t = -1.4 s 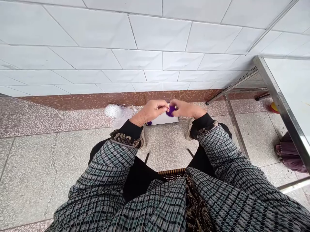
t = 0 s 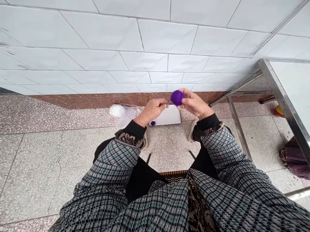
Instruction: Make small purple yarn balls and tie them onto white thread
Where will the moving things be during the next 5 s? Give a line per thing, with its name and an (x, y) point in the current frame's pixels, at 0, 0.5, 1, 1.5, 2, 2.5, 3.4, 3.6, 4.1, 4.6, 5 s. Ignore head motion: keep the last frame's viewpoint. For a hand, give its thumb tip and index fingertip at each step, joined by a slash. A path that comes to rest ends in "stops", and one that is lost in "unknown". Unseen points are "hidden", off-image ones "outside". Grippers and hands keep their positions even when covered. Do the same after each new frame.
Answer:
large purple yarn ball: (177, 98) (177, 102) (182, 92) (183, 91) (184, 92) (175, 111) (176, 96) (176, 97) (172, 110) (174, 109) (179, 94)
small purple yarn ball: (153, 123) hidden hidden hidden (164, 119) (164, 123) (172, 121) (175, 122) stops
left hand: (166, 106)/(167, 110) (173, 112)/(173, 117) (174, 115)/(174, 119) (170, 109)/(171, 113) (166, 106)/(168, 110) (165, 105)/(166, 109) (172, 110)/(170, 115) (174, 112)/(172, 116) (163, 101)/(164, 105) (170, 108)/(170, 112) (168, 107)/(169, 111)
right hand: (177, 104)/(176, 97) (176, 107)/(177, 101) (178, 91)/(182, 88) (181, 95)/(180, 90) (182, 97)/(179, 92) (177, 113)/(173, 105) (175, 97)/(177, 92) (173, 99)/(177, 91) (174, 114)/(171, 104) (173, 111)/(172, 103) (178, 96)/(180, 92)

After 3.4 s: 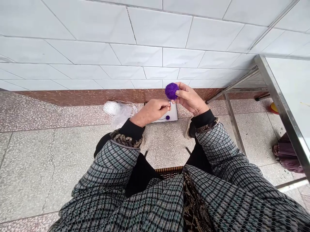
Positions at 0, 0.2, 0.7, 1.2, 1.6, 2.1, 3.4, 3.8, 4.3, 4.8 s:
large purple yarn ball: (171, 92) (172, 93) (168, 106) (170, 105) (175, 90) (169, 106) (173, 100) (171, 110) (180, 84) (168, 111)
small purple yarn ball: (168, 117) (170, 119) (170, 119) (170, 119) (170, 119) (170, 119) (170, 119) (167, 118) (163, 119) (159, 120)
left hand: (168, 107)/(166, 112) (169, 108)/(168, 113) (159, 97)/(160, 101) (166, 105)/(166, 109) (164, 104)/(165, 108) (161, 101)/(161, 105) (162, 103)/(163, 107) (167, 109)/(167, 113) (170, 114)/(168, 119) (161, 104)/(162, 108)
right hand: (170, 92)/(173, 88) (169, 96)/(173, 87) (170, 111)/(166, 100) (170, 108)/(169, 100) (174, 92)/(176, 87) (169, 109)/(168, 99) (174, 103)/(170, 94) (171, 111)/(169, 104) (175, 84)/(174, 78) (171, 114)/(166, 106)

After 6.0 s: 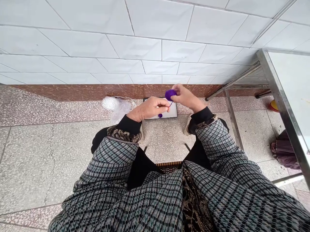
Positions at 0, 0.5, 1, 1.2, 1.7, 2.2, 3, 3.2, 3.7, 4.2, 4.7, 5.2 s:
large purple yarn ball: (170, 95) (179, 78) (167, 110) (179, 83) (168, 110) (174, 89) (170, 93) (168, 109) (177, 80) (177, 82) (167, 109) (171, 91)
small purple yarn ball: (160, 115) (158, 114) (148, 117) (149, 116) (149, 116) hidden hidden hidden hidden (157, 114) (157, 117) (160, 116)
left hand: (168, 109)/(167, 113) (166, 107)/(165, 111) (161, 100)/(162, 104) (161, 101)/(163, 104) (162, 102)/(163, 106) (169, 111)/(170, 115) (166, 110)/(167, 114) (163, 103)/(164, 107) (166, 108)/(167, 111) (162, 100)/(163, 104) (162, 101)/(163, 104) (166, 108)/(167, 112)
right hand: (169, 98)/(171, 91) (176, 79)/(178, 76) (170, 112)/(165, 104) (177, 88)/(175, 82) (169, 114)/(165, 106) (170, 90)/(175, 86) (168, 96)/(173, 89) (170, 112)/(167, 104) (173, 80)/(178, 79) (177, 87)/(174, 81) (169, 112)/(166, 104) (168, 93)/(173, 87)

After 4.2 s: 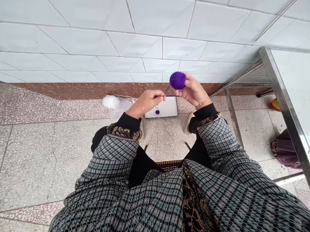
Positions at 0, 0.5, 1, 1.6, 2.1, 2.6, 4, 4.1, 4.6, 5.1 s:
large purple yarn ball: (178, 81) (168, 108) (172, 89) (177, 83) (168, 109) (175, 82) (179, 77) (176, 84) (173, 87) (168, 103)
small purple yarn ball: (157, 112) (158, 115) (160, 115) (154, 108) hidden hidden (167, 114) (167, 114) (165, 115) (153, 116)
left hand: (162, 99)/(164, 102) (162, 99)/(164, 102) (167, 107)/(167, 110) (161, 97)/(163, 100) (161, 98)/(163, 101) (167, 107)/(167, 110) (164, 102)/(165, 106) (168, 108)/(168, 111) (161, 97)/(162, 100) (162, 99)/(164, 102)
right hand: (177, 85)/(175, 79) (170, 110)/(166, 103) (168, 92)/(173, 85) (177, 87)/(174, 81) (171, 111)/(167, 103) (171, 86)/(175, 79) (173, 82)/(177, 77) (171, 86)/(177, 81) (171, 91)/(173, 84) (171, 107)/(169, 99)

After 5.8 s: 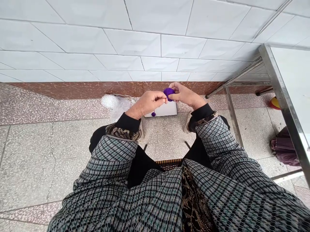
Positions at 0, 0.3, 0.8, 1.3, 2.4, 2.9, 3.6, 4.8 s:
large purple yarn ball: (169, 94) (167, 105) (170, 92) (172, 86) (173, 85) (176, 79) (179, 73) (175, 87)
small purple yarn ball: (154, 114) (154, 114) (154, 115) (158, 114) (173, 104) (174, 109) (167, 114) (165, 100)
left hand: (164, 101)/(165, 105) (159, 94)/(160, 98) (165, 102)/(166, 106) (160, 96)/(160, 100) (168, 106)/(168, 110) (162, 98)/(163, 102) (163, 100)/(164, 104) (163, 97)/(163, 101)
right hand: (167, 98)/(169, 90) (168, 107)/(163, 99) (167, 96)/(170, 88) (170, 89)/(169, 83) (168, 88)/(172, 80) (174, 82)/(172, 76) (175, 73)/(176, 72) (175, 89)/(172, 83)

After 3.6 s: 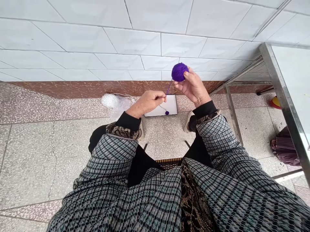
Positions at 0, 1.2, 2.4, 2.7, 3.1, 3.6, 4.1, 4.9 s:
large purple yarn ball: (180, 72) (175, 86) (175, 87) (169, 99) (173, 88) (166, 96) (167, 104) (180, 76)
small purple yarn ball: (167, 113) (165, 99) (174, 97) (174, 97) (174, 97) hidden hidden (169, 97)
left hand: (163, 99)/(164, 103) (163, 96)/(164, 100) (168, 99)/(170, 104) (160, 92)/(163, 96) (168, 100)/(169, 105) (160, 93)/(162, 97) (160, 93)/(162, 97) (164, 99)/(165, 103)
right hand: (175, 71)/(176, 71) (175, 88)/(173, 82) (173, 91)/(174, 84) (171, 105)/(166, 96) (169, 92)/(174, 84) (169, 102)/(166, 90) (169, 105)/(167, 96) (174, 81)/(174, 75)

